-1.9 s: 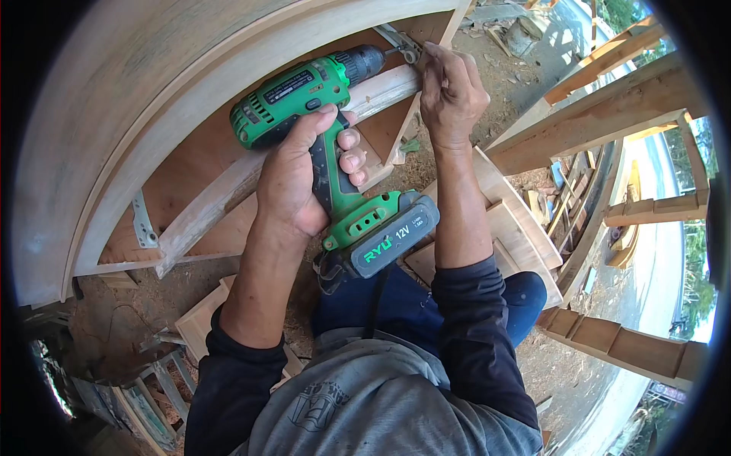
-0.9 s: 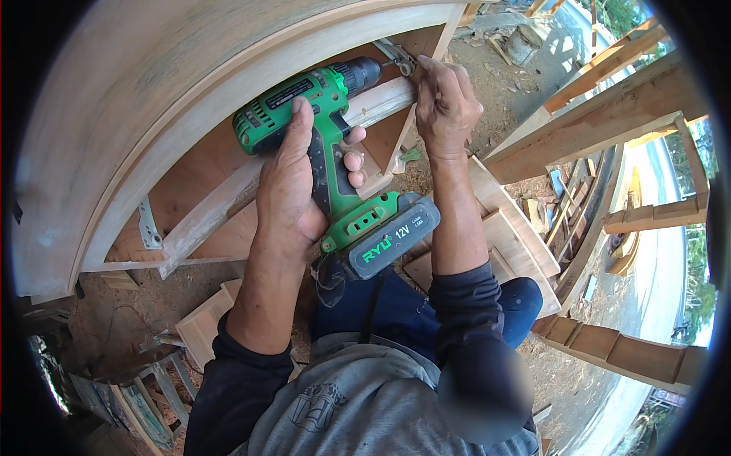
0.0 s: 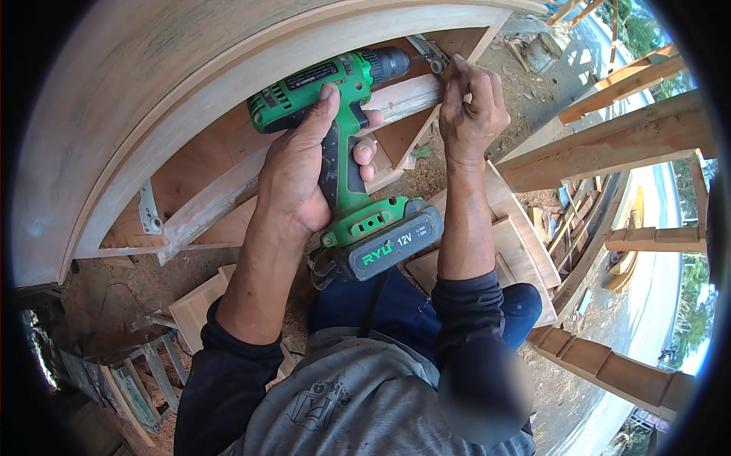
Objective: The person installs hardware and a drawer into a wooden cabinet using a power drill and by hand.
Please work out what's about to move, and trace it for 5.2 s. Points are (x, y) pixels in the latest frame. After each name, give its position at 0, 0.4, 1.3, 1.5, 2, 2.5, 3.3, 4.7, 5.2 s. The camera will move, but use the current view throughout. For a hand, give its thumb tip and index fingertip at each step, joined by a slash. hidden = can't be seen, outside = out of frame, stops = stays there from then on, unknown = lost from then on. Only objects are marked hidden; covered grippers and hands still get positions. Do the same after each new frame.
green cordless drill: (340, 146) (343, 149) (301, 215) (298, 196) stops
left hand: (326, 82)/(361, 95) (327, 89)/(364, 94) (300, 205)/(309, 208) (295, 179)/(301, 186) (362, 251)/(347, 240) (419, 27)/(422, 39) (413, 32)/(413, 44) (401, 17)/(420, 37) (431, 36)/(435, 51)
right hand: (458, 72)/(457, 60) (457, 70)/(458, 63) (457, 69)/(457, 60) (462, 69)/(460, 59) (459, 73)/(457, 62) (458, 72)/(459, 64) (455, 93)/(459, 92) (440, 76)/(443, 70) (441, 78)/(445, 73)

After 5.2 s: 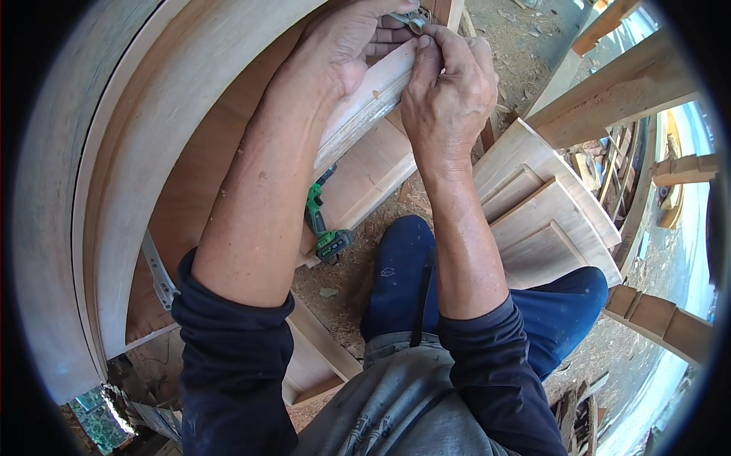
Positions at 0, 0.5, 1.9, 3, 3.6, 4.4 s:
left hand: outside/(409, 9) (411, 12)/(416, 13) (410, 17)/(412, 25) (415, 15)/(418, 25) (409, 14)/(413, 30) (405, 20)/(412, 26)
right hand: (427, 38)/(430, 31) (438, 35)/(437, 28) (446, 32)/(454, 29) (438, 36)/(461, 20) (420, 68)/(430, 39) (414, 58)/(429, 30)

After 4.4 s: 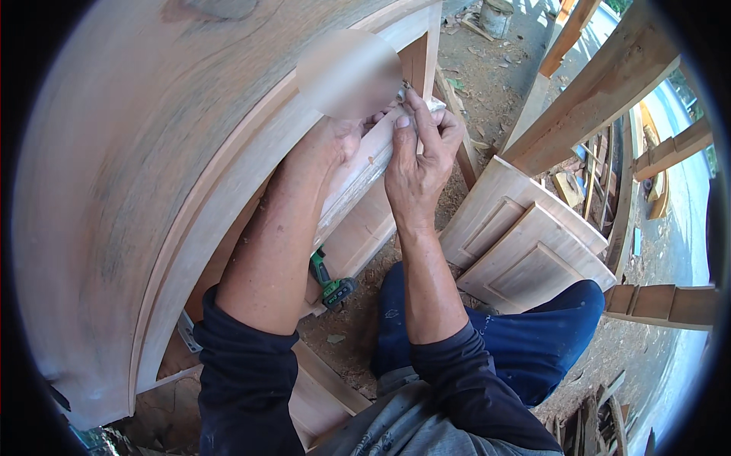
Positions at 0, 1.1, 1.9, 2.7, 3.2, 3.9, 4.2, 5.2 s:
green cordless drill: (322, 274) (322, 274) (340, 268) (341, 322) (350, 297) (344, 228) (341, 228) (332, 220)
left hand: (389, 85)/(395, 89) (429, 158)/(412, 135) (335, 325)/(334, 317) (309, 316)/(339, 279) (316, 271)/(340, 251) (307, 182)/(337, 175) (303, 187)/(334, 178) (290, 181)/(325, 168)
right hand: (398, 121)/(409, 95) (397, 213)/(416, 192) (350, 294)/(343, 253) (410, 318)/(434, 265) (403, 381)/(413, 278) (366, 174)/(347, 126) (358, 168)/(347, 126) (475, 60)/(454, 36)

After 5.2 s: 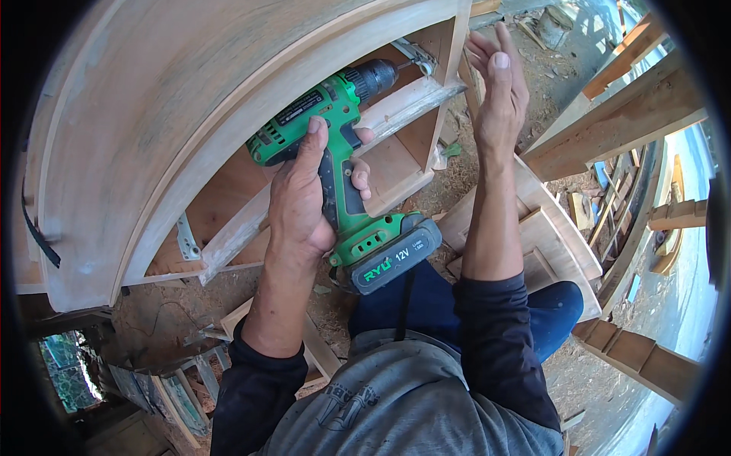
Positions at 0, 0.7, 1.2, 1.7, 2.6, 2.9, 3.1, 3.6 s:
green cordless drill: (337, 160) (338, 158) (334, 157) (337, 158) (332, 152) (327, 151) (324, 147) (313, 276)
left hand: (308, 119)/(343, 117) (312, 108)/(347, 108) (305, 106)/(345, 121) (310, 105)/(347, 114) (302, 106)/(344, 109) (294, 104)/(341, 112) (296, 90)/(353, 103) (277, 247)/(331, 231)
right hand: (501, 52)/(490, 28) (466, 42)/(450, 25) (465, 43)/(449, 25) (464, 41)/(448, 24) (460, 41)/(447, 24) (437, 43)/(436, 31) (438, 38)/(440, 28) (448, 38)/(443, 37)

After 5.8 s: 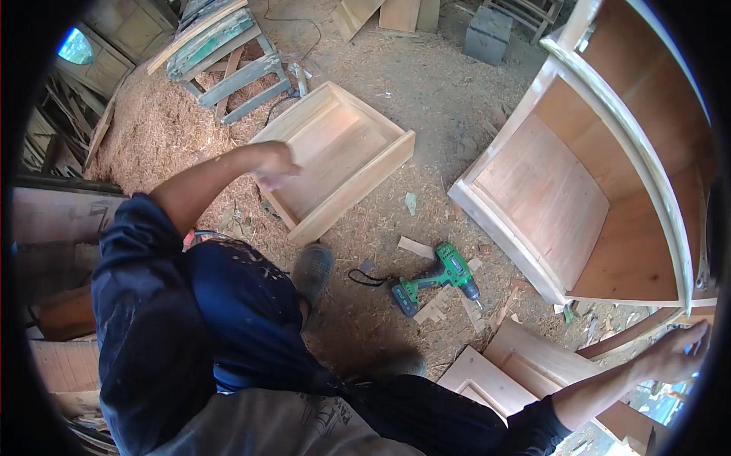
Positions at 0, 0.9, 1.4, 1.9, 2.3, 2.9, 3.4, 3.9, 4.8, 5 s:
wooden drawer: (331, 157) (318, 147) (265, 106) (212, 78) outside (638, 263) (592, 281) (597, 249) (619, 294) (627, 267)
left hand: (305, 178)/(292, 181) (288, 205)/(289, 205) (323, 132)/(332, 127) (289, 114)/(295, 107) (162, 85)/(170, 75) (279, 140)/(289, 65) (502, 265)/(520, 134) (554, 227)/(542, 113) (645, 135)/(599, 98) (626, 169)/(571, 85)
right hand: (682, 292)/(692, 286) (366, 177)/(381, 175) (335, 164)/(389, 124) (308, 150)/(410, 58) unknown

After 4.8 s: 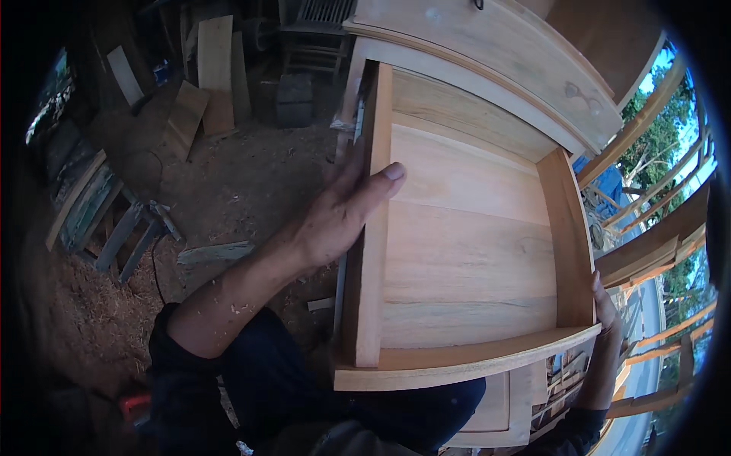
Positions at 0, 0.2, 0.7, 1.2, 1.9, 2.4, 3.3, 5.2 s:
wooden drawer: (463, 239) (462, 221) (463, 217) (451, 218) (451, 221) (436, 235) (481, 239) (478, 246)
left hand: (402, 176)/(383, 150) (403, 194)/(365, 151) (401, 198)/(361, 156) (385, 188)/(356, 148) (381, 182)/(356, 144) (335, 171)/(351, 168) (315, 140)/(347, 150) (323, 156)/(339, 152)
right hand: (595, 274)/(568, 274) (583, 287)/(566, 280) (576, 287)/(558, 281) (565, 293)/(552, 289) (559, 299)/(550, 288) (540, 328)/(535, 310) (557, 304)/(555, 280) (551, 295)/(546, 258)

